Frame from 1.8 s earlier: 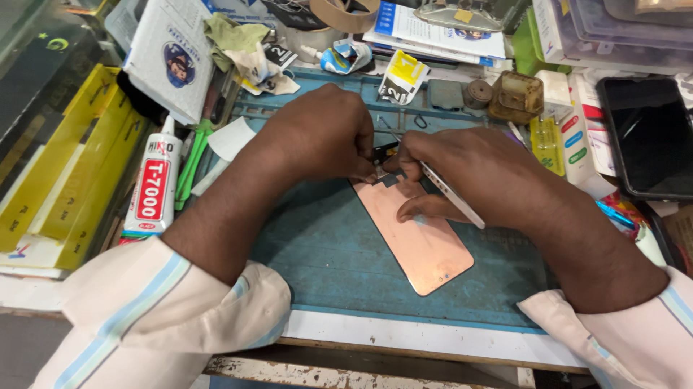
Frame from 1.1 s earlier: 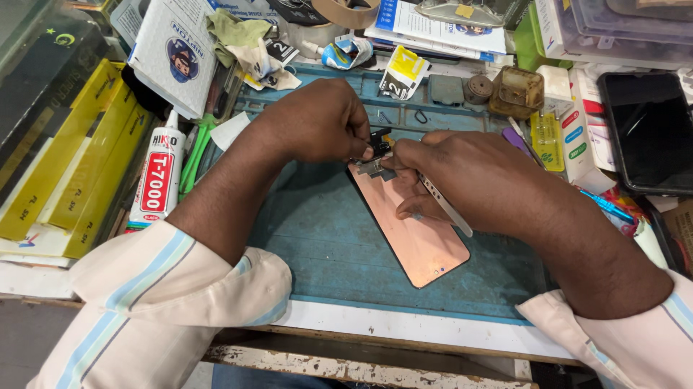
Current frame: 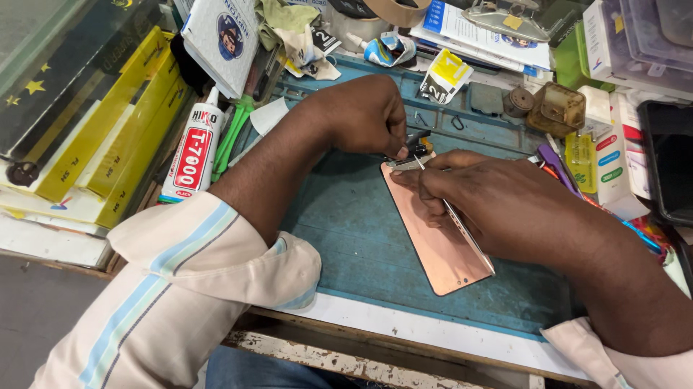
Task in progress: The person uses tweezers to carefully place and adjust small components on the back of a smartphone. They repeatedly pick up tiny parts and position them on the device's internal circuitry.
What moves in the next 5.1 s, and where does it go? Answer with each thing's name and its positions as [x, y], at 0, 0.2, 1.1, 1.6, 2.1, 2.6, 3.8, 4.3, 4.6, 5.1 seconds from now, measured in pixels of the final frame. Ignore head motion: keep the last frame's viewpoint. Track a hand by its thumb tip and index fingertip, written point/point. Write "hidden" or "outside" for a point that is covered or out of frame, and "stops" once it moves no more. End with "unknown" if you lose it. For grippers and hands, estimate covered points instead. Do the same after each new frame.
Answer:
metal tweezers: [453, 214] [454, 214] [459, 213] [460, 216] [463, 218] [463, 224] [536, 156] [485, 174] [472, 191] [467, 187]
left hand: [399, 157]/[394, 150] [400, 156]/[398, 149] [404, 148]/[395, 151] [405, 150]/[394, 151] [406, 154]/[399, 144] [405, 144]/[397, 145] [400, 150]/[392, 139] [393, 158]/[380, 147] [391, 162]/[375, 149] [393, 162]/[376, 151]
right hand: [439, 210]/[431, 203] [447, 211]/[435, 203] [450, 215]/[425, 193] [459, 216]/[444, 207] [450, 222]/[418, 199] [470, 222]/[404, 184] [471, 141]/[452, 124] [448, 177]/[438, 151] [447, 194]/[432, 171] [439, 195]/[429, 174]

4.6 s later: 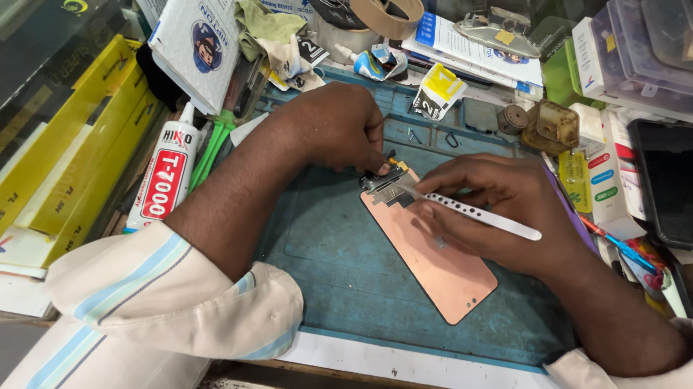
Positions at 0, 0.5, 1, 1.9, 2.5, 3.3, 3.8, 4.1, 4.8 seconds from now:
metal tweezers: [463, 209] [458, 204] [525, 164] [484, 164] [457, 162] [455, 166] [454, 167] [455, 169] [450, 174]
copper-backed phone display panel: [428, 246] [428, 245] [427, 246] [431, 257] [432, 259] [432, 263] stops
left hand: [379, 175]/[362, 162] [381, 175]/[363, 165] [382, 173]/[363, 165] [388, 181]/[402, 158] [383, 184]/[399, 167] stops
right hand: [438, 211]/[422, 187] [430, 211]/[419, 189] [490, 166]/[474, 171] [461, 175]/[452, 160] [438, 171]/[429, 171] [432, 176]/[424, 178] [429, 177]/[420, 179] [425, 183]/[418, 183] [416, 189]/[412, 188]

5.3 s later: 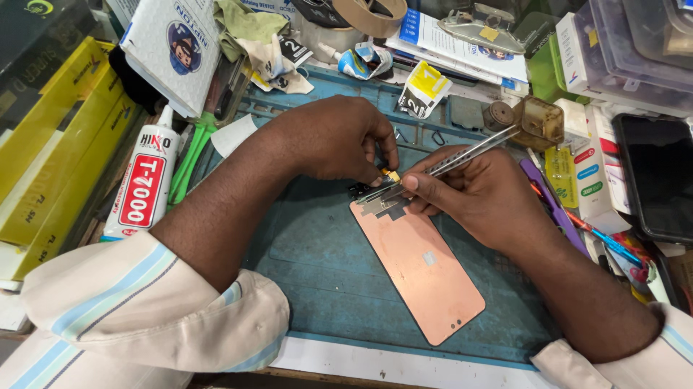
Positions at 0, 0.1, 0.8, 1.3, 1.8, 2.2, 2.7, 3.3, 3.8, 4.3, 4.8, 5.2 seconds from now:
right hand: [413, 181]/[409, 183] [416, 176]/[412, 180] [416, 174]/[409, 177] [411, 175]/[404, 181] [411, 177]/[404, 180] [405, 188]/[399, 181] [401, 188]/[395, 181] [403, 183]/[396, 176] [401, 187]/[395, 180] [398, 188]/[394, 182] [405, 181]/[400, 177] [403, 184]/[399, 178]

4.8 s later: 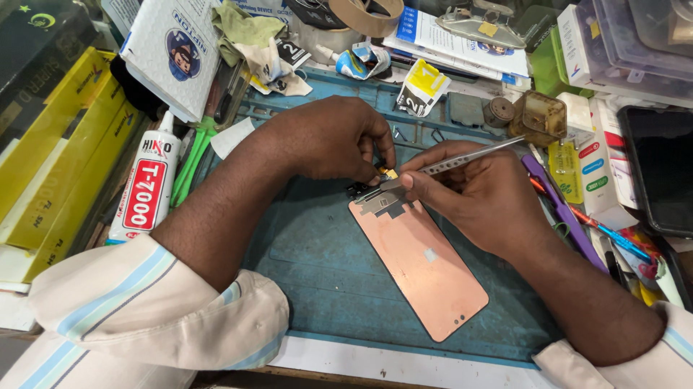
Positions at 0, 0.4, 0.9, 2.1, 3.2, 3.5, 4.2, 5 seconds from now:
metal tweezers: [440, 166] [439, 168] [436, 179] [436, 169] [425, 174] [424, 174] [430, 168] [426, 178]
right hand: [407, 181]/[403, 176] [405, 183]/[401, 178] [403, 193]/[399, 184] [404, 182]/[402, 178] [400, 189]/[397, 184] [400, 189]/[396, 185] [407, 179]/[407, 175] [397, 192]/[397, 183]

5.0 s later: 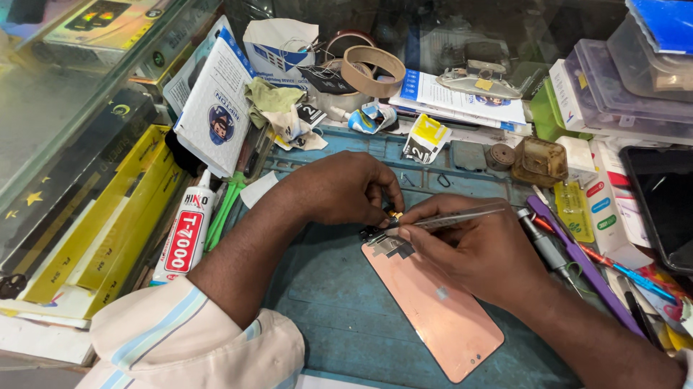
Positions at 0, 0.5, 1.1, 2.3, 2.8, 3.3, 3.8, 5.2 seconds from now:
metal tweezers: [439, 221] [444, 208] [443, 210] [456, 213] [457, 245] stops
right hand: [411, 235]/[411, 226] [419, 221]/[417, 217] [419, 223]/[416, 221] [442, 239]/[464, 223] [459, 219]/[467, 206] [458, 225]/[467, 218] [455, 227]/[464, 231] [446, 231]/[465, 231]

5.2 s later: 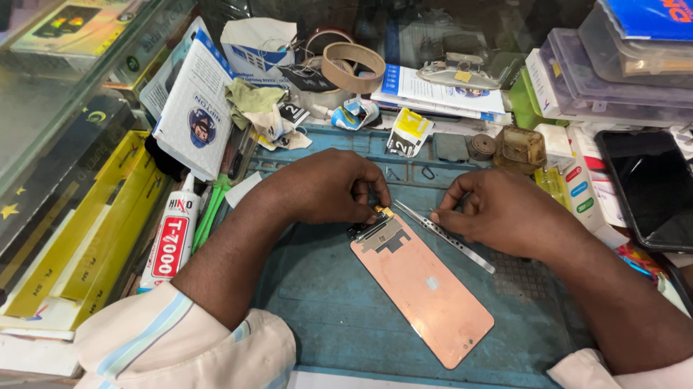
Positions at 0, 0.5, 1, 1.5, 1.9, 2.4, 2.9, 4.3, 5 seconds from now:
copper-backed phone display panel: [421, 289] [415, 288] [417, 290] [431, 286] [437, 285] [438, 286] stops
left hand: [366, 220]/[380, 205] [364, 220]/[377, 203] [364, 221]/[377, 205] [373, 218]/[388, 202] [383, 221]/[395, 201] [383, 221]/[395, 201] [383, 219]/[396, 200] [385, 219]/[398, 201] [388, 222]/[400, 202]
right hand: [433, 222]/[452, 221] [427, 218]/[440, 221] [442, 204]/[453, 186] [403, 250]/[403, 233] [413, 242]/[404, 224] [408, 242]/[401, 230] [404, 253]/[397, 235] [412, 262]/[403, 242] [421, 265]/[405, 244]

